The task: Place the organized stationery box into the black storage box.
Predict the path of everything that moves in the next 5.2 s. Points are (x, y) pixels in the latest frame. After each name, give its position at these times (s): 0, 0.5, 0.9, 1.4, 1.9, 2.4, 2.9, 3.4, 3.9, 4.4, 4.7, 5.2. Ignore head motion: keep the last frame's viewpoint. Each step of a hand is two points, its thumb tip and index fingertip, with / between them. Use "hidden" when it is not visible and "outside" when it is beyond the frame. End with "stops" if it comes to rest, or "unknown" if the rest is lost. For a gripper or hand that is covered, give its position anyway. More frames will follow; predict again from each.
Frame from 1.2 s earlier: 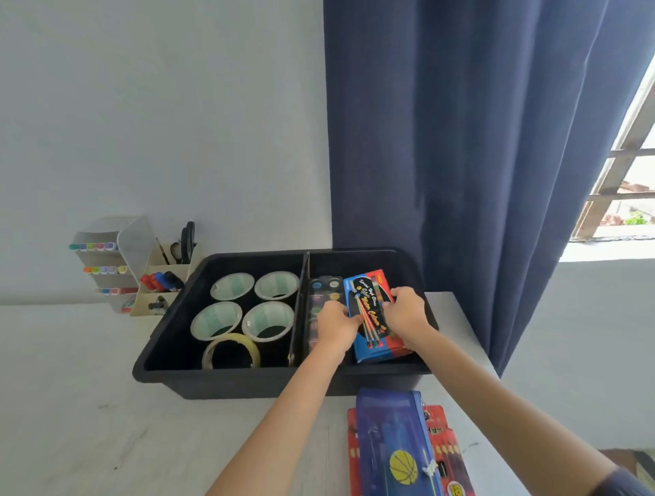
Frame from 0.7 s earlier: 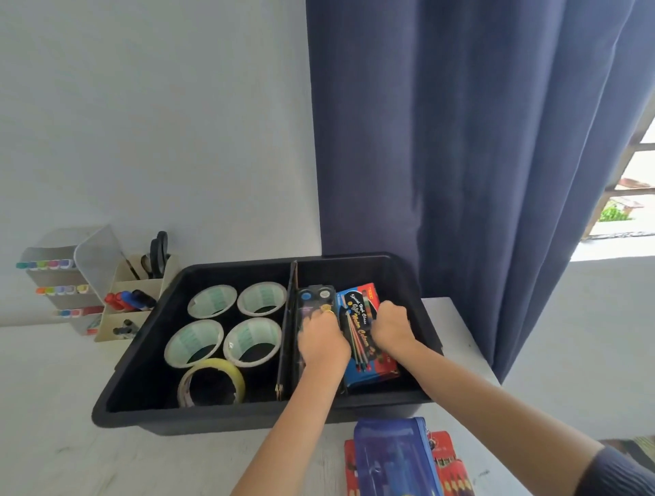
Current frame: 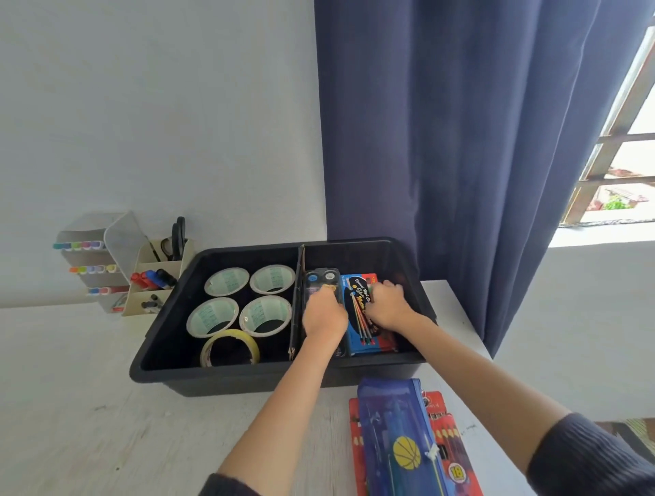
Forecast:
blue pencil pouch with ball prints: (401, 448) (401, 448) (401, 448) (397, 453) (383, 348) (377, 288) (366, 301) (367, 309) (373, 311) stops
red colored pencil box: (449, 452) (449, 452) (449, 452) (449, 452) (449, 452) (449, 452) (449, 452) (449, 452) (449, 452) (449, 452) (403, 458) (405, 449)
left hand: (337, 300)/(334, 295) (370, 341)/(387, 332) (368, 450)/(363, 431) outside/(389, 467) (399, 359)/(393, 346) (375, 293)/(364, 288) (369, 312)/(358, 302) (356, 313)/(352, 290) (357, 299)/(357, 283) (355, 416)/(356, 394) (376, 469)/(363, 461) (383, 456)/(378, 449)
right hand: (369, 304)/(368, 297) (395, 322)/(377, 321) (438, 428)/(433, 428) (420, 489)/(424, 484) (410, 388)/(401, 375) (383, 285)/(387, 284) (379, 301)/(383, 282) (377, 311)/(387, 290) (385, 303)/(376, 289) (459, 412)/(448, 400) (457, 457)/(464, 428) (471, 449)/(477, 436)

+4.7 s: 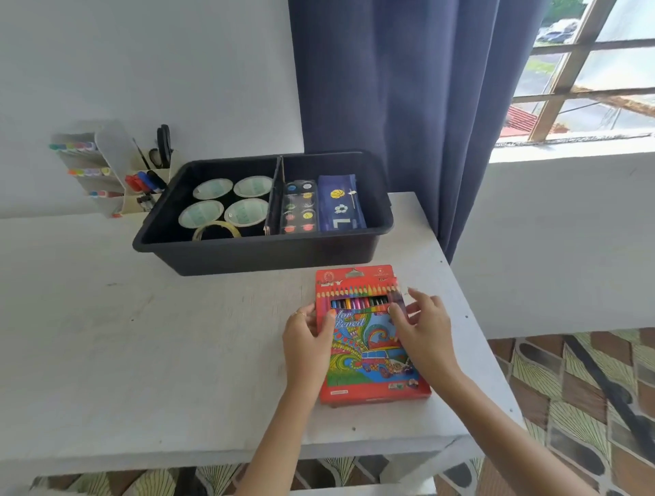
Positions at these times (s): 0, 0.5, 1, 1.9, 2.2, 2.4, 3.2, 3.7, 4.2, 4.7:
red colored pencil box: (366, 333) (363, 315) (342, 197) (327, 209) (325, 205) (326, 197) stops
white oil pastels box: hidden (370, 348) (370, 348) (370, 348) (370, 348) (370, 348) (370, 348) (354, 315) (330, 185) (332, 208)
left hand: (331, 309)/(323, 306) (329, 282)/(328, 282) (310, 173)/(292, 168) (326, 207)/(307, 191) (323, 203)/(309, 190) (315, 183)/(311, 179) (314, 300)/(300, 292) (321, 310)/(305, 281) (295, 158)/(290, 143) (300, 191)/(299, 180)
right hand: (394, 300)/(405, 286) (396, 277)/(402, 271) (366, 169)/(374, 153) (331, 208)/(340, 187) (331, 205)/(341, 184) (332, 192)/(339, 173) (389, 301)/(389, 283) (389, 305)/(398, 267) (361, 164)/(365, 152) (345, 189)/(348, 188)

